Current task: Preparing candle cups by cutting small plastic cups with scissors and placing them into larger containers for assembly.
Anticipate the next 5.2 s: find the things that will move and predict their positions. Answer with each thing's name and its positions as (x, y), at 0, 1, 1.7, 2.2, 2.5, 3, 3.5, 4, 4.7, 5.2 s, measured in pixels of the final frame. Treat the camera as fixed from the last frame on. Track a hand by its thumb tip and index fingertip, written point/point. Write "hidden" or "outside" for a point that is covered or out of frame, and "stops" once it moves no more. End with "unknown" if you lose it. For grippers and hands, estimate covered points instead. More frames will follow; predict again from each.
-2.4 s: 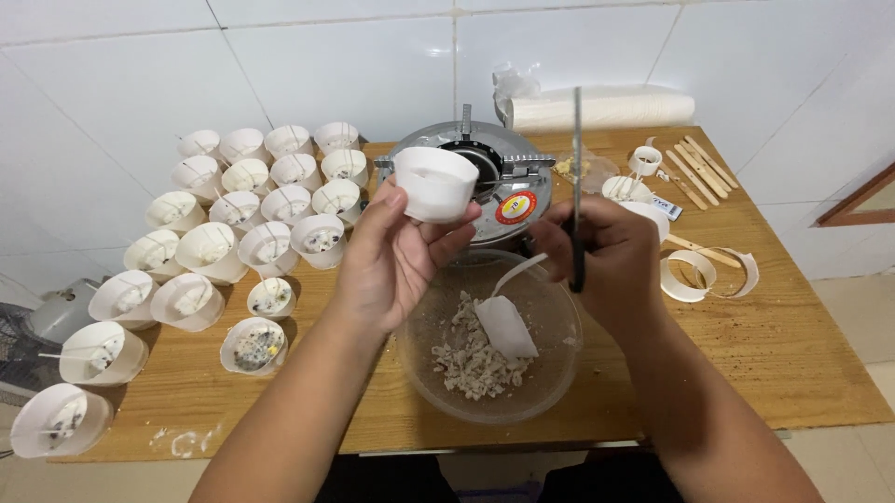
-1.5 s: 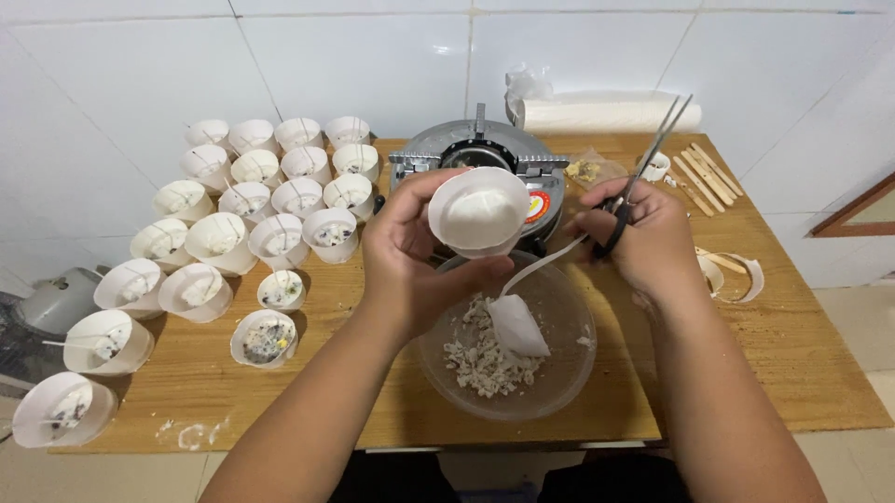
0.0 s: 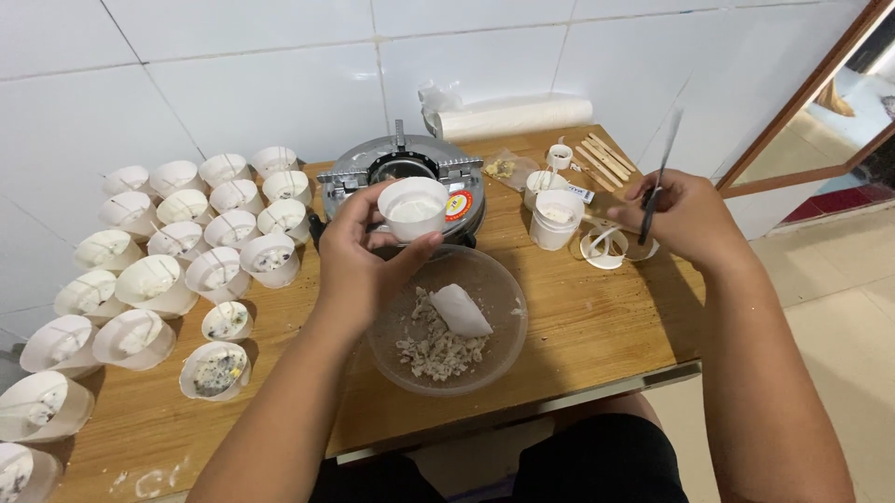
small cut-down plastic cup: (414, 208) (410, 214) (421, 230) (426, 233) (424, 232) (421, 231) (423, 232) (437, 241) (513, 219) (521, 246)
black-handled scissors: (657, 189) (565, 268) (565, 272) (549, 270) stops
thin white plastic rim strip: (603, 236) (540, 274) (535, 269) stops
left hand: (436, 238)/(397, 185) (428, 244)/(400, 187) (450, 258)/(411, 190) (452, 263)/(415, 200) (450, 259)/(411, 198) (454, 262)/(414, 198) (454, 262)/(418, 199) (458, 267)/(433, 211) (517, 247)/(503, 203) (513, 251)/(500, 235)
right hand: (607, 212)/(628, 205) (552, 298)/(587, 298) (557, 311)/(596, 279) (566, 296)/(579, 290) (567, 248)/(582, 259) (598, 145)/(611, 166) (557, 161)/(571, 174) (559, 176)/(562, 174) (555, 163)/(555, 160) (572, 136)/(571, 133)

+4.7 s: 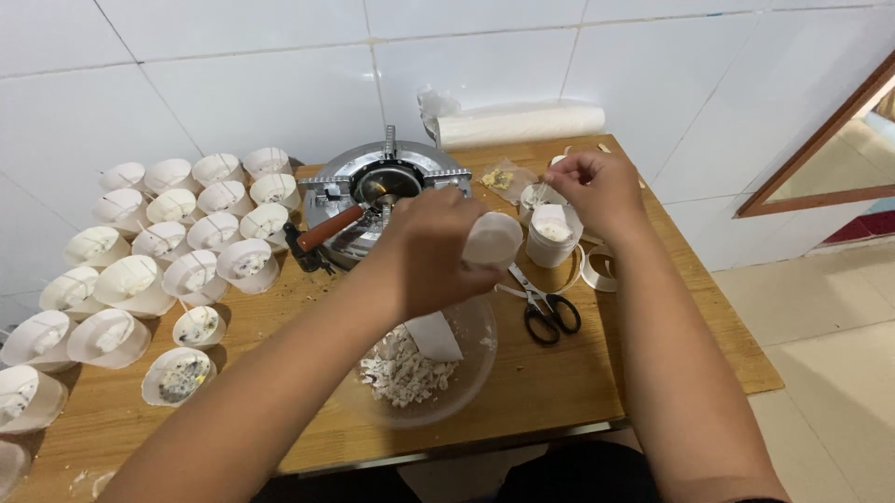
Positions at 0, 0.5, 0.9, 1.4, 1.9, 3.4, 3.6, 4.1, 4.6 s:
small cut-down plastic cup: (491, 242) (507, 266) (502, 280) stops
candle wick with metal base: (544, 180) (557, 171) (554, 145) (418, 262) (395, 264) (412, 273) (410, 273) (458, 201) (478, 200)
left hand: (495, 271)/(482, 224) (499, 271)/(486, 253) (515, 256)/(501, 235) (417, 247)/(433, 247) (388, 269)/(393, 271) (414, 286)/(407, 280) (413, 290)/(407, 283) (372, 275)/(357, 295) (337, 305)/(345, 303)
right hand: (551, 179)/(552, 175) (569, 151)/(569, 148) (573, 131)/(577, 133) (422, 299)/(412, 292) (423, 281)/(412, 285) (409, 269)/(406, 271) (408, 264)/(405, 268) (476, 206)/(477, 206) (478, 211)/(481, 209)

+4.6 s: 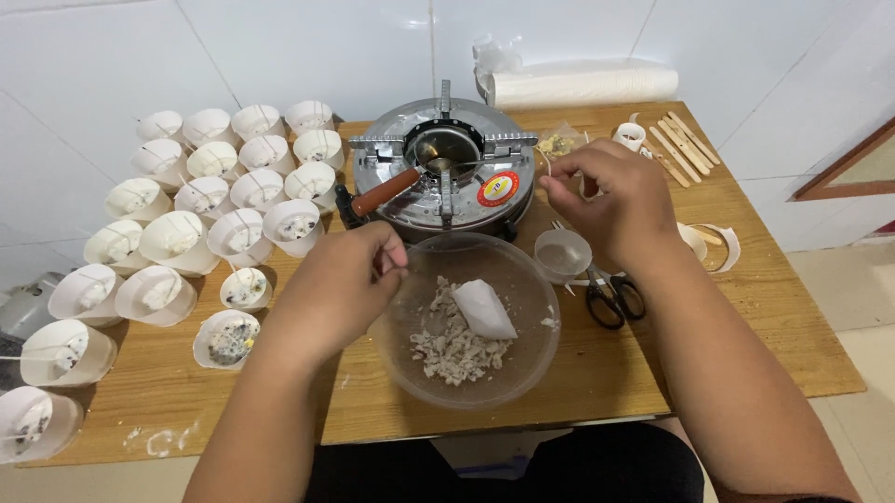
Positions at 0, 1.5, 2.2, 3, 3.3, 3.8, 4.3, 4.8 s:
small cut-down plastic cup: (562, 254) (562, 254) (553, 272) (553, 281) stops
candle wick with metal base: (547, 166) (579, 204) (716, 143) (654, 128) (736, 66) (620, 176) (552, 296) (591, 269)
clear plastic bowl of wax flakes: (466, 321) (409, 321) stops
white roll of adhesive dots: (629, 136) (629, 136) (629, 136) (643, 128) (674, 71) (544, 210) (484, 238) (493, 231)
left hand: (393, 273)/(400, 271) (631, 352)/(618, 336) (601, 327)/(558, 285) (600, 331)/(569, 274) (492, 252)/(491, 215) (490, 243)/(496, 172) (480, 221)/(505, 227) (495, 233)/(500, 209)
right hand: (546, 178)/(550, 176) (570, 222)/(574, 223) (696, 147)/(698, 150) (647, 140)/(637, 152) (704, 73)/(700, 80) (599, 202)/(586, 214) (503, 285)/(502, 279) (546, 286)/(530, 277)

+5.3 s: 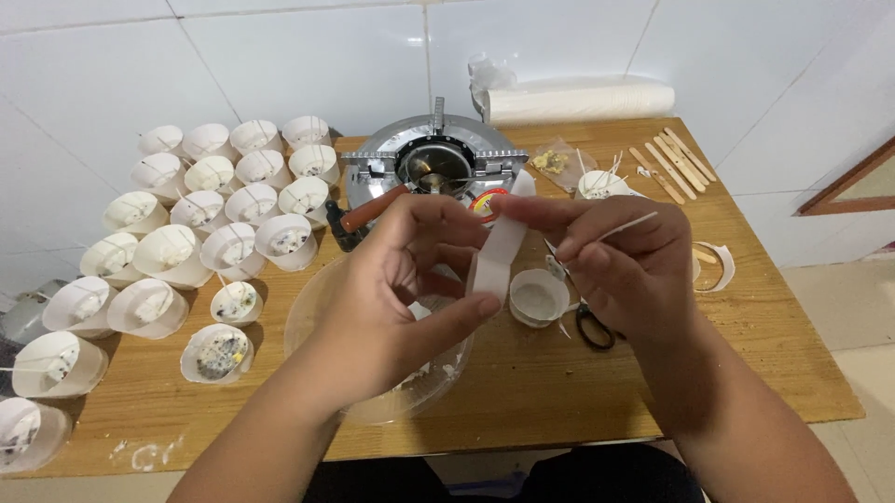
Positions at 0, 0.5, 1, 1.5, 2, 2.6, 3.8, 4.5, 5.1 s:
candle wick with metal base: (615, 231) (617, 225) (572, 255) (561, 258) (563, 263) (573, 248) (553, 249) (516, 280) (543, 271)
white roll of adhesive dots: (491, 277) (496, 291) (496, 282) (495, 286) (499, 296) (499, 288) (499, 288) (483, 285) (493, 289)
left hand: (494, 300)/(473, 228) (497, 325)/(509, 249) (502, 315)/(499, 208) (500, 317)/(504, 223) (503, 328)/(503, 216) (505, 322)/(493, 205) (503, 312)/(493, 200) (493, 312)/(494, 204) (501, 321)/(503, 211)
right hand: (588, 248)/(564, 258) (595, 241)/(574, 250) (539, 249)/(534, 246) (526, 248)/(525, 244) (517, 254)/(524, 248) (525, 250)/(526, 243) (511, 262)/(521, 246) (508, 238)/(510, 248) (520, 238)/(519, 250)

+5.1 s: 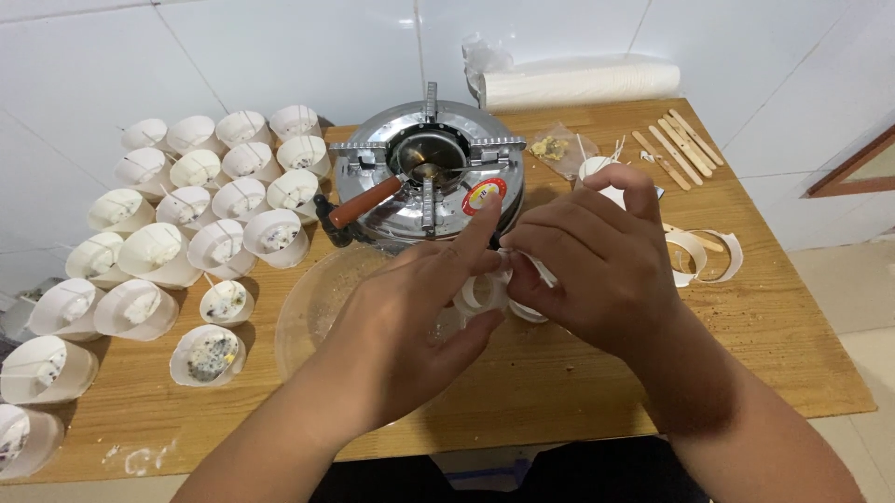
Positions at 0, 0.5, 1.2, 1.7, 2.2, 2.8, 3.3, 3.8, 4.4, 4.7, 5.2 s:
candle wick with metal base: (537, 265) (551, 256) (559, 261) (548, 288) (520, 284) (548, 250) (557, 233) (545, 223) (526, 231) (523, 237) (530, 245)
white roll of adhesive dots: (482, 288) (491, 294) (492, 298) (489, 298) (479, 294) (490, 301) (489, 308) (486, 311) (479, 305) stops
left hand: (494, 319)/(493, 203) (502, 326)/(499, 208) (507, 323)/(496, 211) (504, 321)/(496, 207) (495, 320)/(487, 196) (500, 330)/(503, 219) (501, 338)/(486, 198) (503, 339)/(488, 203) (496, 324)/(502, 275) (497, 319)/(506, 266) (499, 321)/(511, 255)
right hand: (512, 231)/(512, 244) (535, 233)/(521, 247) (532, 247)/(522, 251) (519, 268)/(510, 248) (514, 258)/(499, 254) (519, 244)/(520, 257) (526, 255)/(528, 262) (530, 252)/(522, 270) (528, 236)/(499, 269) (527, 240)/(492, 267) (506, 266)/(493, 267)

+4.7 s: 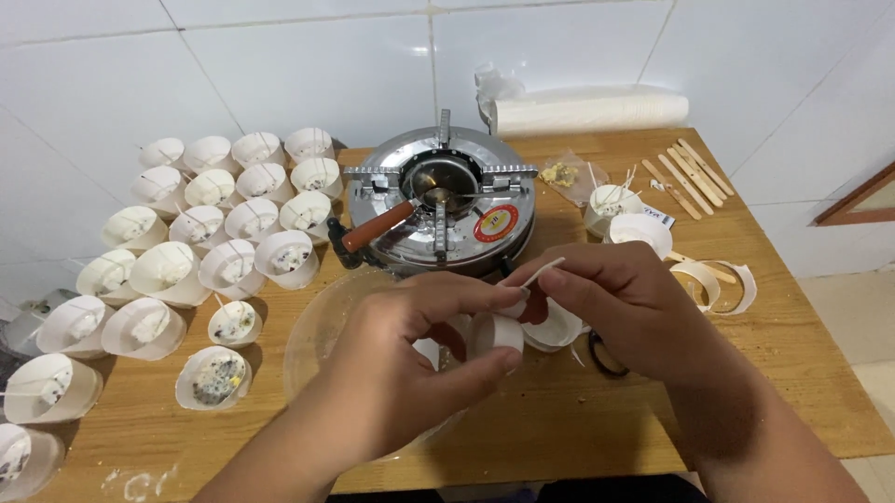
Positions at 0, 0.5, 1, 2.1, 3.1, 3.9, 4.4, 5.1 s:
candle wick with metal base: (541, 271) (547, 279) (545, 276) (544, 276) (536, 263) (577, 207) (638, 156) (736, 113)
white roll of adhesive dots: (495, 337) (497, 336) (496, 334) (498, 357) (495, 356) (493, 337) (521, 303) (614, 213)
left hand: (515, 355)/(524, 300) (517, 357)/(529, 290) (517, 354)/(510, 331) (520, 370)/(525, 342) (520, 368)/(525, 345) (507, 336)/(501, 241) (518, 289)/(526, 200) (600, 153)/(605, 120)
right hand: (546, 275)/(508, 300) (522, 299)/(509, 299) (525, 292)/(507, 277) (535, 315)/(543, 323) (536, 292)/(546, 306) (574, 237)/(573, 253) (627, 181)/(628, 199) (720, 125)/(714, 135)

